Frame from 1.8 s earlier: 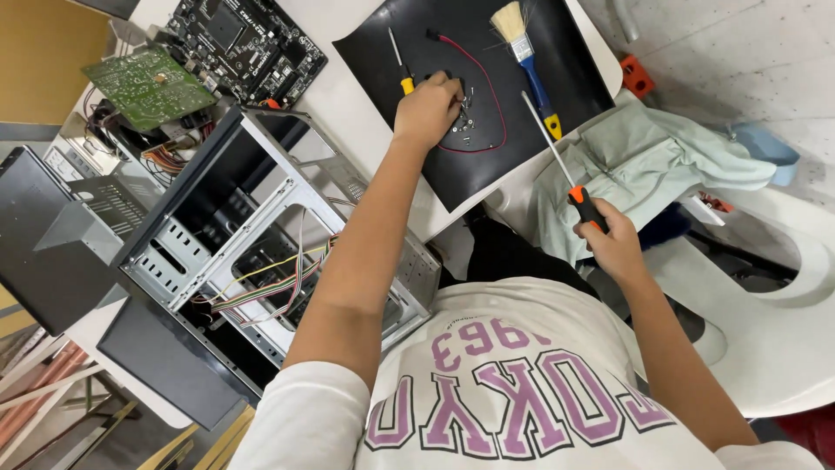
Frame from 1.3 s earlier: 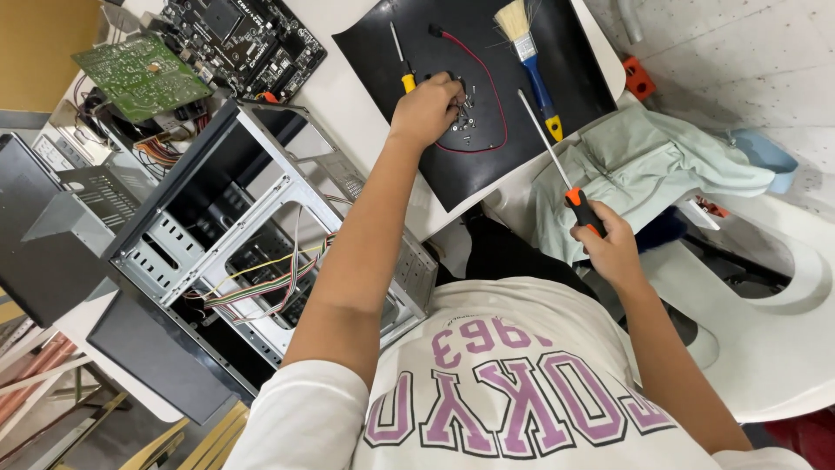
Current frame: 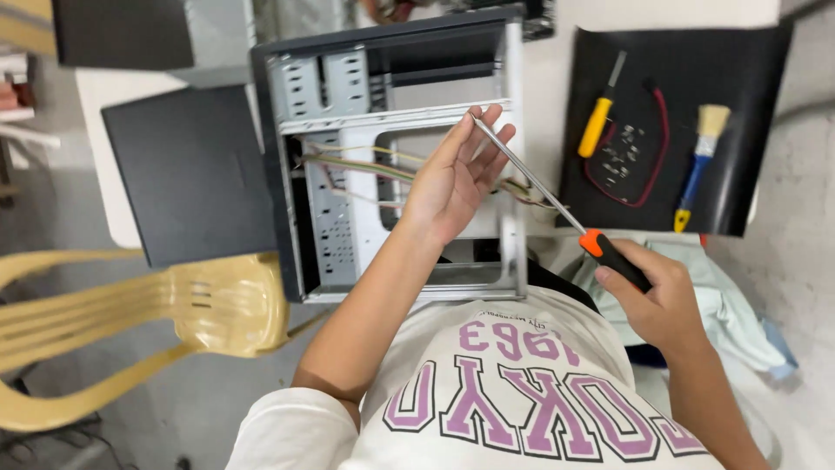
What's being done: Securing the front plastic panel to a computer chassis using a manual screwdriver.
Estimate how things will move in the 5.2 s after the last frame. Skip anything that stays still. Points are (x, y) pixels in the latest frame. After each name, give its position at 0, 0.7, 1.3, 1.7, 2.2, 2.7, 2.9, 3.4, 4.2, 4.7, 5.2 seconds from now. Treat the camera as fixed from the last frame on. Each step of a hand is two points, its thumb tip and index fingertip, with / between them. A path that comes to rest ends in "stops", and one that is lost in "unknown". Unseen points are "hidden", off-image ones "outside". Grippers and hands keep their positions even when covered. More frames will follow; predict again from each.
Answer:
orange and black screwdriver: (578, 227) (424, 223) (393, 227) (433, 181) (433, 271) (410, 282) (429, 267) (431, 272) (432, 276) (401, 286) (393, 286)
small metal screw: (474, 115) (270, 180) (244, 178) (294, 220) (340, 260) (314, 271) (333, 241) (326, 238) (317, 245) (305, 291) (300, 291)
left hand: (469, 118)/(479, 110) (263, 184)/(274, 170) (238, 189)/(257, 171) (223, 179)/(223, 148) (294, 302)/(268, 285) (297, 292)/(256, 282) (339, 308)/(306, 284) (312, 323)/(296, 285) (315, 320)/(298, 275) (288, 303)/(273, 285) (294, 301)/(272, 292)
right hand: (603, 271)/(595, 252) (451, 252)/(450, 237) (413, 254)/(409, 229) (448, 220)/(445, 194) (454, 291)/(458, 270) (427, 303)/(434, 279) (448, 291)/(447, 268) (450, 293)/(449, 276) (453, 298)/(451, 279) (420, 293)/(421, 282) (408, 296)/(411, 282)

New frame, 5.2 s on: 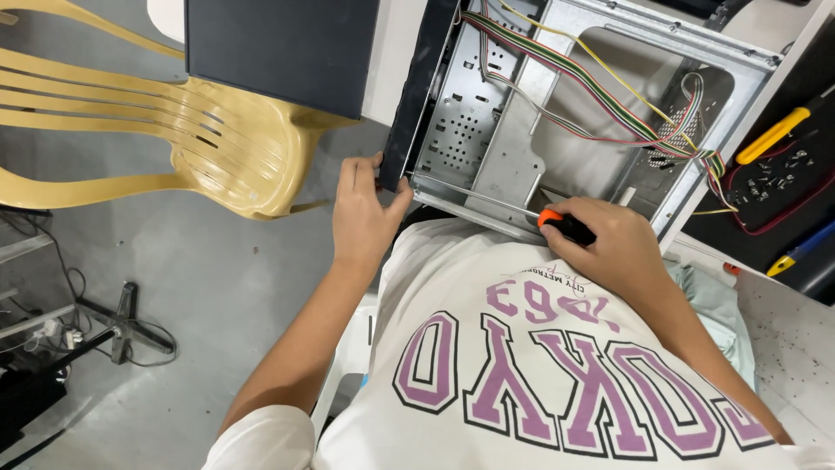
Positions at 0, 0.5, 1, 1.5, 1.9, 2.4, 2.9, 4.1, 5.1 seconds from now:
left hand: (400, 181)/(378, 160) (399, 182)/(379, 165) (400, 183)/(381, 165) (417, 189)/(382, 159) (443, 204)/(379, 156) (442, 204)/(377, 155) (443, 203)/(378, 154) (434, 196)/(377, 153) (428, 185)/(429, 176)
right hand: (543, 229)/(550, 215) (538, 227)/(549, 215) (537, 234)/(541, 211) (545, 231)/(548, 206) (560, 216)/(559, 207) (601, 202)/(600, 208) (618, 214)/(602, 234) (608, 241)/(619, 220) (608, 219)/(604, 262)

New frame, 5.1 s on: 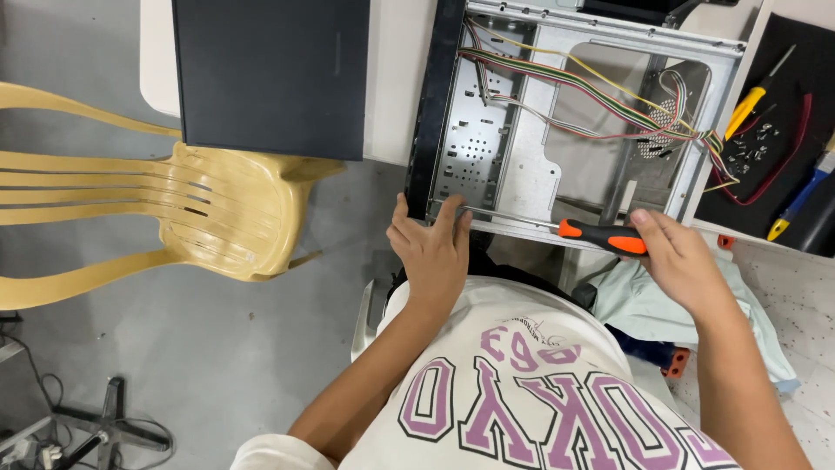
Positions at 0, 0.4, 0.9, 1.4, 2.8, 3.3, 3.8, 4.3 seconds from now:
left hand: (460, 210)/(459, 202) (459, 208)/(458, 200) (461, 205)/(454, 202) (460, 206)/(458, 197) (458, 209)/(459, 199) (459, 209)/(456, 199) (467, 206)/(409, 184) (477, 212)/(411, 178)
right hand: (638, 211)/(641, 252) (638, 206)/(633, 239) (632, 232)/(631, 214) (627, 212)/(617, 233) (621, 223)/(615, 234) (623, 218)/(629, 252) (630, 210)/(626, 228) (613, 239)/(608, 213)

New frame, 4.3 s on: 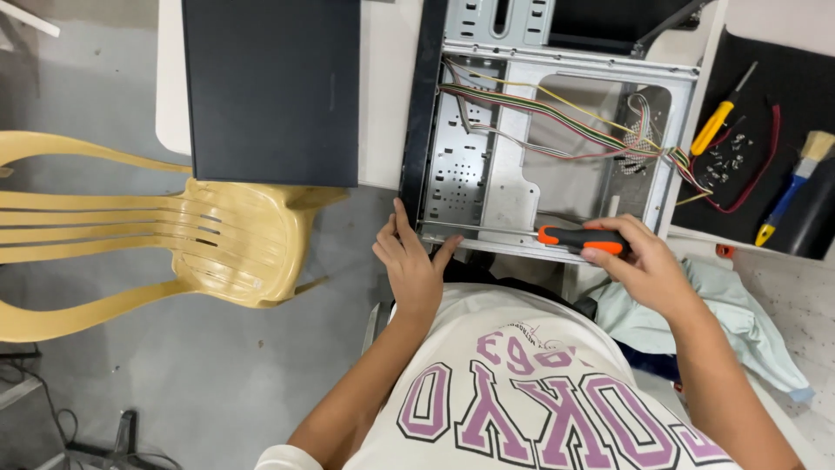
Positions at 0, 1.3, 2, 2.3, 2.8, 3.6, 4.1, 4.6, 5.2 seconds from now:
orange and black screwdriver: (532, 234) (778, 75) outside (814, 228) outside outside (834, 375) (698, 290) (664, 276)
computer chassis with black front panel: (555, 102) (556, 125) (645, 73) (613, 94) (612, 135) (609, 267) (591, 225) (555, 146) (550, 126)
left hand: (460, 233)/(396, 204) (456, 44)/(460, 41) (431, 121)/(371, 41) (417, 177)/(366, 127) (385, 247)/(369, 159) (394, 309)/(387, 211) (367, 298)/(387, 200) (397, 178)/(410, 136) (432, 138)/(409, 97)
right hand: (589, 253)/(584, 229) (701, 102)/(741, 107) (814, 140)/outside (737, 199)/(766, 223) outside/(795, 167) (801, 357)/outside (744, 338)/(784, 366) (629, 285)/(655, 304) (631, 269)/(634, 263)

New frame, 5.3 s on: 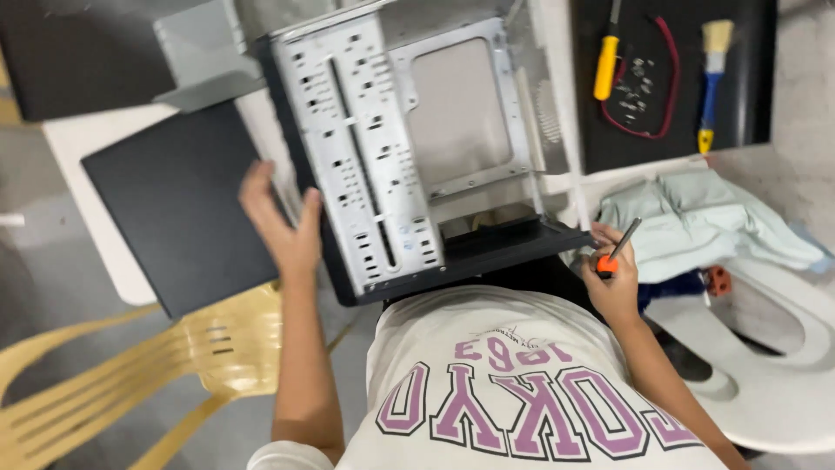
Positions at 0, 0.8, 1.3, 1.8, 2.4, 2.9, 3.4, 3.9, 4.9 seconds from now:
orange and black screwdriver: (614, 253) (736, 175) (738, 161) (611, 173) (493, 204) (502, 198) (506, 196) (505, 204) (455, 183)
computer chassis with black front panel: (431, 150) (437, 131) stops
small metal screw: hidden hidden (681, 67) (477, 94) (360, 182) (367, 172) (368, 172) (369, 183) (316, 172)
left hand: (319, 192)/(270, 167) (621, 94)/(635, 90) (676, 76)/(677, 68) (473, 105)/(469, 93) (360, 186)/(349, 147) (363, 184)/(352, 150) (363, 183)/(358, 156) (364, 189)/(361, 163) (306, 175)/(304, 162)
right hand: (583, 256)/(592, 266) (707, 201)/(713, 199) (717, 184)/(719, 186) (637, 202)/(628, 170) (531, 223)/(510, 203) (538, 215)/(514, 192) (543, 213)/(520, 189) (541, 223)/(518, 196) (488, 203)/(479, 172)

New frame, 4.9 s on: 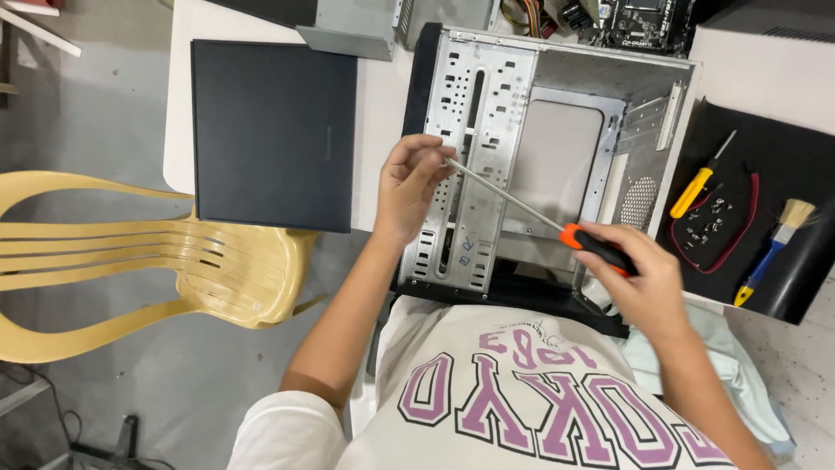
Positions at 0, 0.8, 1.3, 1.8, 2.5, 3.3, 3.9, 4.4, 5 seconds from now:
orange and black screwdriver: (556, 226) (473, 175) (469, 172) (495, 140) (582, 108) (555, 87) (557, 84) (584, 86) (591, 94)
small metal screw: (445, 158) (398, 105) (394, 107) (416, 73) (464, 29) (445, 43) (449, 43) hidden hidden
left hand: (436, 156)/(440, 145) (386, 96)/(396, 104) (387, 99)/(394, 106) (410, 72)/(421, 77) (457, 57)/(431, 25) (436, 62)/(416, 22) (443, 47)/(450, 36) (452, 39)/(467, 15) (417, 60)/(469, 34)
right hand: (577, 257)/(583, 228) (481, 92)/(469, 94) (492, 90)/(478, 99) (564, 133)/(555, 132) (601, 140)/(608, 114) (583, 111)/(583, 87) (585, 106)/(583, 81) (613, 106)/(614, 79) (626, 106)/(628, 87)

